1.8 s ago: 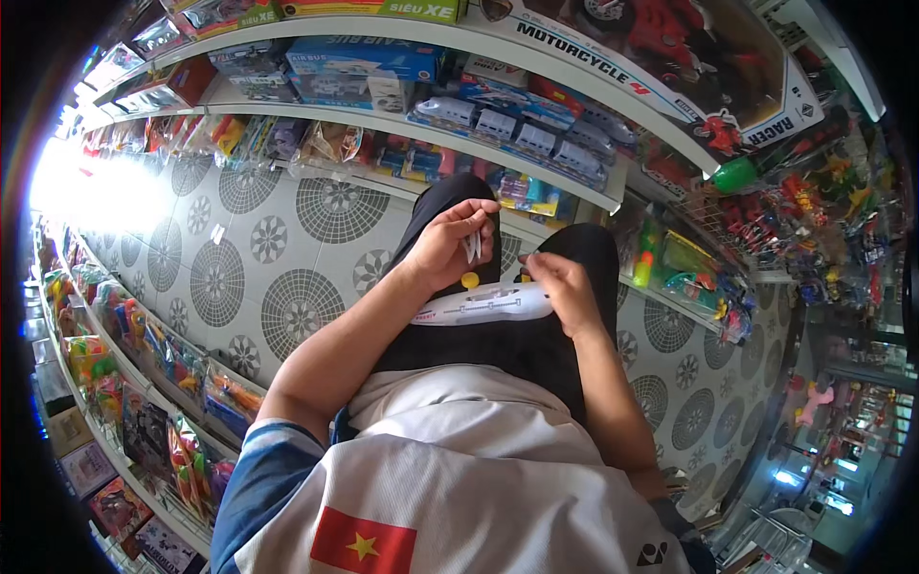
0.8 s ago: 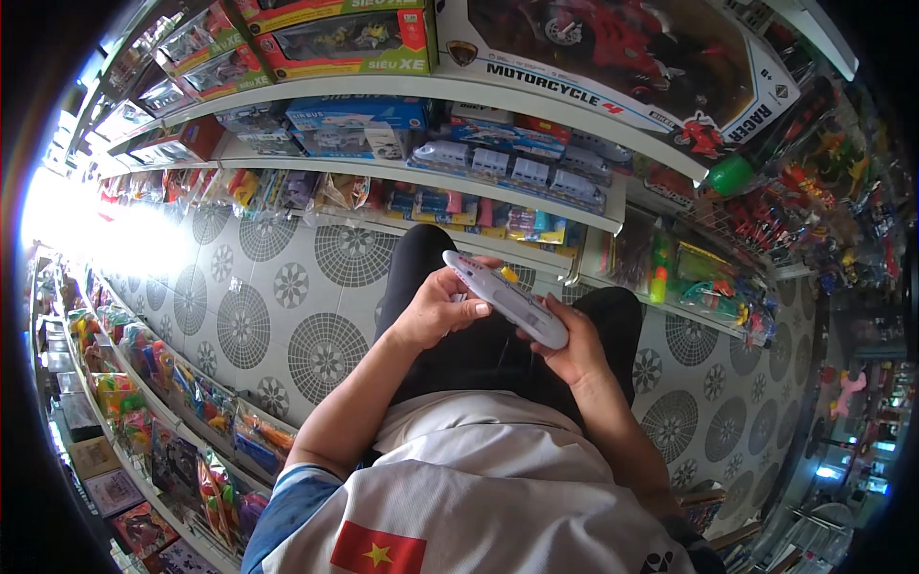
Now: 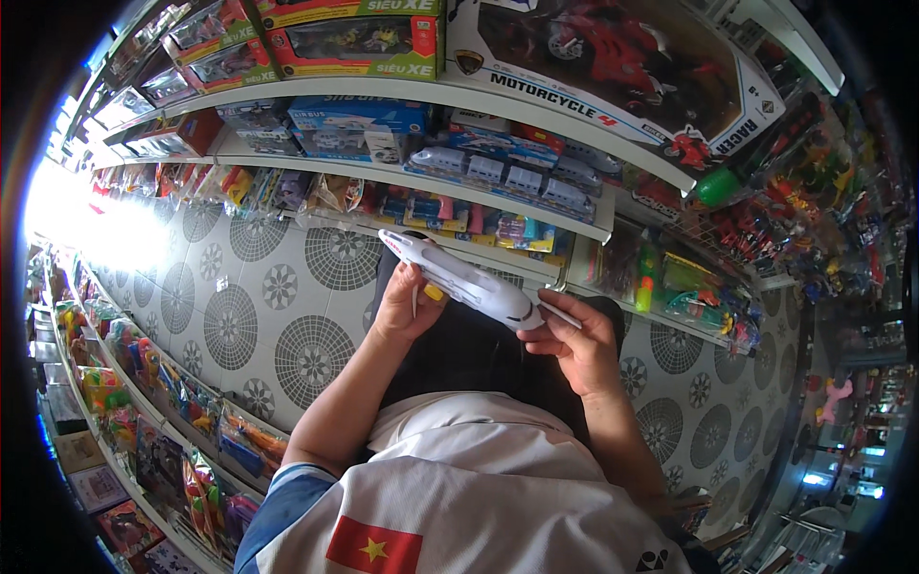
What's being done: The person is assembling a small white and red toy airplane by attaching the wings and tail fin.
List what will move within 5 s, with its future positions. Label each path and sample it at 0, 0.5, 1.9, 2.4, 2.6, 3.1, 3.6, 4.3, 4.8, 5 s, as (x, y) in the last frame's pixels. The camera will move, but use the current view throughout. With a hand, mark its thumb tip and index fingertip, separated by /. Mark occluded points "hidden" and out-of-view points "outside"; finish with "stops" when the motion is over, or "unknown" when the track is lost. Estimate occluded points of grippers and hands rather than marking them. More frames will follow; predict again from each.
white toy airplane body with yellow wheels: (462, 281) (459, 294) (531, 260) (520, 268) (517, 267) (511, 280) (471, 297) (480, 308) (486, 313) (486, 325)
white tail fin with blue and orange sticker: (560, 314) (555, 306) hidden hidden hidden hidden (559, 313) (519, 263) (542, 268) (540, 269)
small white tail wing: (415, 300) hidden (443, 261) (440, 281) hidden hidden hidden hidden hidden hidden
left hand: (412, 259)/(432, 248) (406, 293)/(428, 259) (385, 221)/(444, 206) (435, 243)/(464, 235) (464, 251)/(480, 243) (486, 256)/(492, 253) (451, 258)/(473, 253) (486, 289)/(486, 277) (495, 296)/(498, 287) (501, 312)/(504, 299)
right hand: (555, 315)/(540, 292) (546, 306)/(531, 287) (584, 291)/(565, 275) (577, 295)/(556, 281) (575, 295)/(554, 281) (545, 317)/(559, 285) (546, 318)/(543, 293) (538, 258)/(512, 244) (565, 251)/(548, 262) (547, 247)/(532, 252)

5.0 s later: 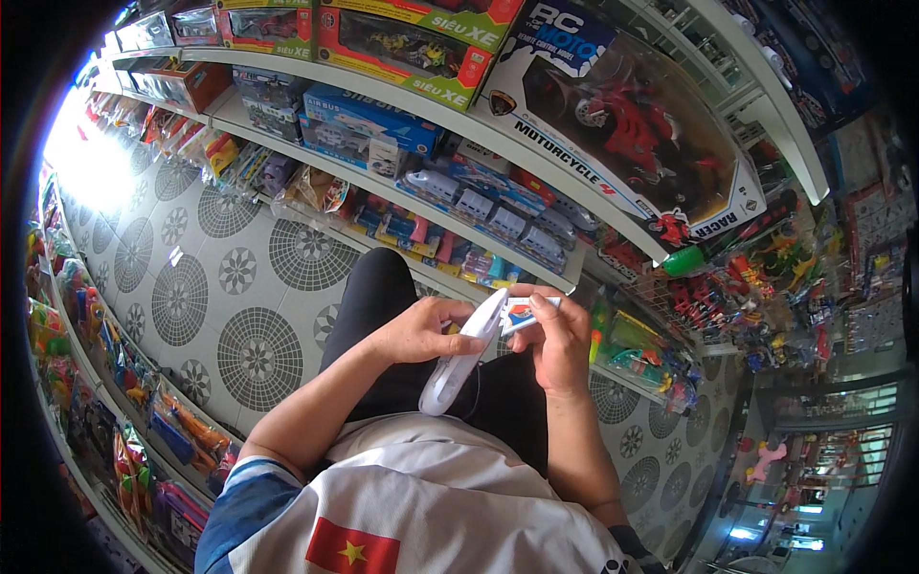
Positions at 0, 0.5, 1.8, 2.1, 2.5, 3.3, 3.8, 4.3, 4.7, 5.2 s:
white toy airplane body with yellow wheels: (461, 356) (455, 352) (463, 350) (459, 349) (408, 335) (425, 382) (426, 388) (425, 386) (431, 394) (434, 424)
white tail fin with blue and orange sticker: (524, 313) (517, 303) (522, 307) (532, 306) (511, 308) (503, 325) (499, 343) (497, 340) (507, 349) (535, 402)
left hand: (479, 346)/(479, 334) (481, 333)/(468, 328) (492, 344)/(457, 322) (481, 336)/(464, 323) (403, 285)/(444, 330) (453, 360)/(463, 383) (455, 367)/(465, 392) (452, 371)/(463, 392) (462, 386)/(470, 400) (480, 419)/(450, 410)
right hand: (535, 295)/(519, 296) (517, 290)/(515, 290) (521, 295)/(525, 286) (544, 290)/(539, 283) (523, 304)/(517, 295) (510, 305)/(511, 319) (501, 324)/(506, 335) (499, 325)/(502, 332) (518, 338)/(514, 342) (566, 414)/(552, 395)

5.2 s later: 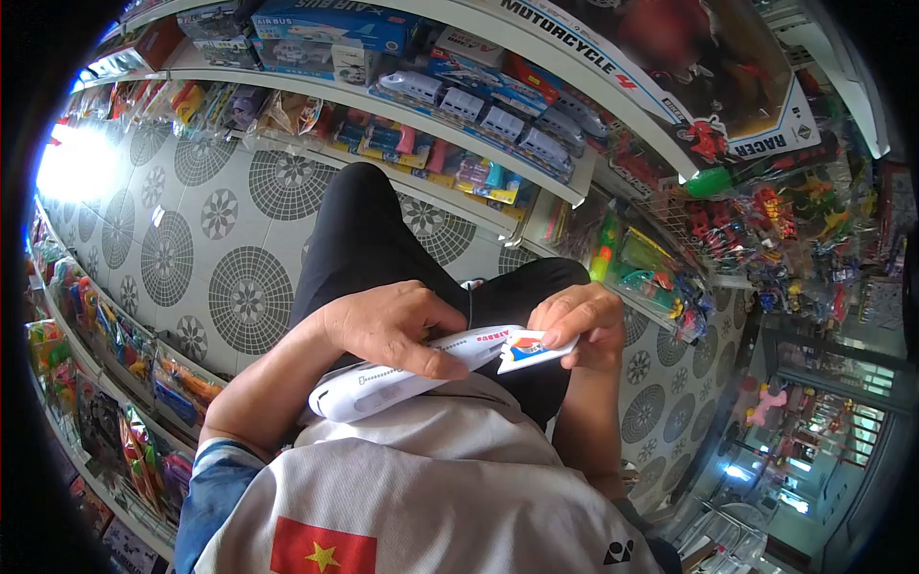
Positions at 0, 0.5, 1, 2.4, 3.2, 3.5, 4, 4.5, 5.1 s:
white toy airplane body with yellow wheels: (409, 376) (408, 379) (404, 380) (407, 362) (403, 365) (401, 385) (405, 403) (407, 410) (405, 418)
white tail fin with blue and orange sticker: (531, 350) (527, 353) (500, 336) (509, 334) (507, 343) (512, 380) (510, 408) (514, 416) (514, 424)
left hand: (462, 372)/(430, 355) (462, 380)/(434, 358) (466, 379)/(455, 358) (449, 352)/(469, 359) (445, 353)/(466, 357) (457, 387)/(463, 384) (466, 418)/(460, 384) (478, 419)/(453, 389) (466, 426)/(453, 390)
right hand: (570, 368)/(554, 341) (557, 389)/(552, 356) (512, 345)/(520, 325) (507, 340)/(516, 325) (498, 349)/(506, 342) (504, 395)/(510, 372) (507, 420)/(513, 397) (511, 418)/(518, 400) (512, 412)/(516, 397)

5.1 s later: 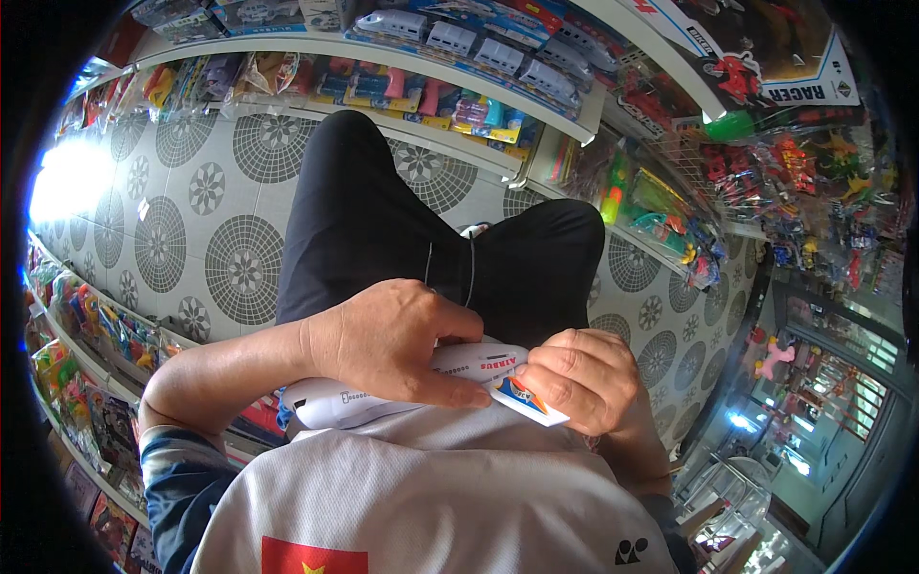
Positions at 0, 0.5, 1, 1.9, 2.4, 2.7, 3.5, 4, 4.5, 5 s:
white toy airplane body with yellow wheels: (404, 396) (403, 401) (396, 400) (429, 379) (431, 384) (398, 379) (384, 355) (390, 281) (397, 274) (390, 271)
white tail fin with blue and orange sticker: (526, 399) (523, 394) (518, 396) (512, 405) (498, 396) (517, 377) (493, 319) (433, 145) (414, 139) (407, 136)
left hand: (472, 402)/(456, 359) (476, 399)/(451, 360) (478, 401)/(447, 363) (465, 411)/(447, 359) (470, 412)/(448, 361) (466, 405)/(442, 350) (443, 354)/(460, 346) (411, 216)/(472, 262) (395, 192)/(474, 220) (382, 191)/(461, 220)
right hand: (523, 383)/(528, 369) (522, 382)/(521, 364) (521, 386)/(514, 368) (520, 395)/(522, 380) (516, 398)/(521, 389) (517, 365)/(529, 344) (489, 328)/(504, 311) (518, 251)/(503, 228) (457, 271)/(513, 199) (457, 286)/(489, 209)

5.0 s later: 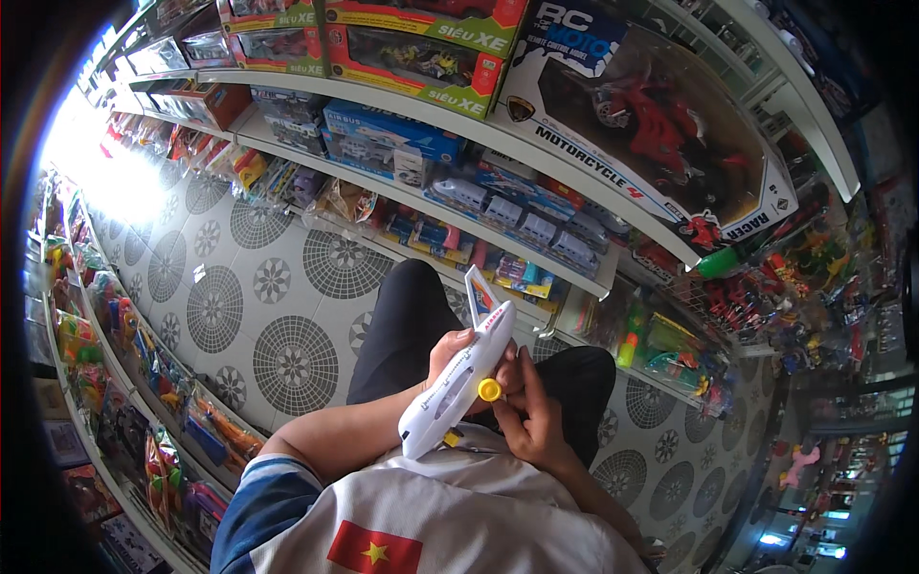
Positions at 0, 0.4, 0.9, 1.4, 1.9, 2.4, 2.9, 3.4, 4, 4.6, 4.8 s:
white toy airplane body with yellow wheels: (458, 382) (459, 382) (465, 382) (472, 383) (463, 375) (459, 388) (466, 394) (470, 403) (475, 407) (470, 398) (465, 391)
white tail fin with blue and orange sticker: (480, 294) (476, 295) (481, 295) (484, 294) (469, 287) (488, 305) (498, 312) (510, 325) (520, 333) (501, 336) (484, 332)
small white tail wing: hidden hidden hidden hidden (508, 388) (531, 375) (533, 370) (535, 361) (540, 366) (527, 360) (520, 357)
small white tail wing: hidden hidden hidden hidden (489, 398) (479, 416) (481, 420) hidden hidden hidden hidden
left hand: (459, 328)/(510, 353) (461, 324)/(509, 345) (466, 324)/(516, 349) (473, 324)/(518, 351) (458, 316)/(509, 337) (465, 335)/(512, 367) (477, 344)/(519, 376) (489, 365)/(527, 373) (500, 373)/(531, 378) (490, 383)/(513, 365) (476, 374)/(500, 358)
right hand: (500, 401)/(527, 348) (497, 402)/(522, 351) (493, 398)/(528, 346) (494, 392)/(536, 339) (516, 405)/(540, 346) (535, 392)/(538, 360) (543, 388)/(539, 373) (542, 369)/(550, 341) (539, 374)/(548, 345) (528, 371)/(530, 367) (516, 371)/(520, 378)

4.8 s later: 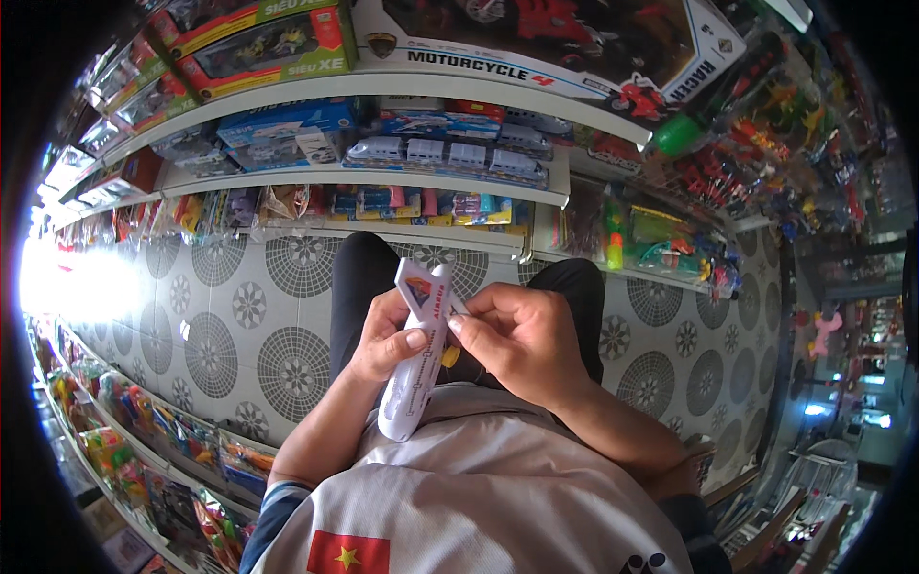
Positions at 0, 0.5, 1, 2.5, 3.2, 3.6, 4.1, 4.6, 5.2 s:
white tail fin with blue and orange sticker: (416, 288) (395, 284) (407, 288) (428, 303) (430, 300) (423, 305) (428, 289) (432, 290) (434, 296)
left hand: (417, 338)/(447, 309) (399, 332)/(441, 302) (409, 336)/(445, 311) (435, 352)/(451, 313) (449, 345)/(438, 301) (439, 345)/(433, 306) (438, 330)/(441, 302) (443, 333)/(453, 301) (445, 335)/(445, 307)
right hand: (457, 322)/(467, 328) (452, 321)/(464, 334) (455, 321)/(468, 330) (464, 326)/(473, 334) (462, 308)/(473, 319) (454, 312)/(467, 322) (460, 302)/(465, 318) stops

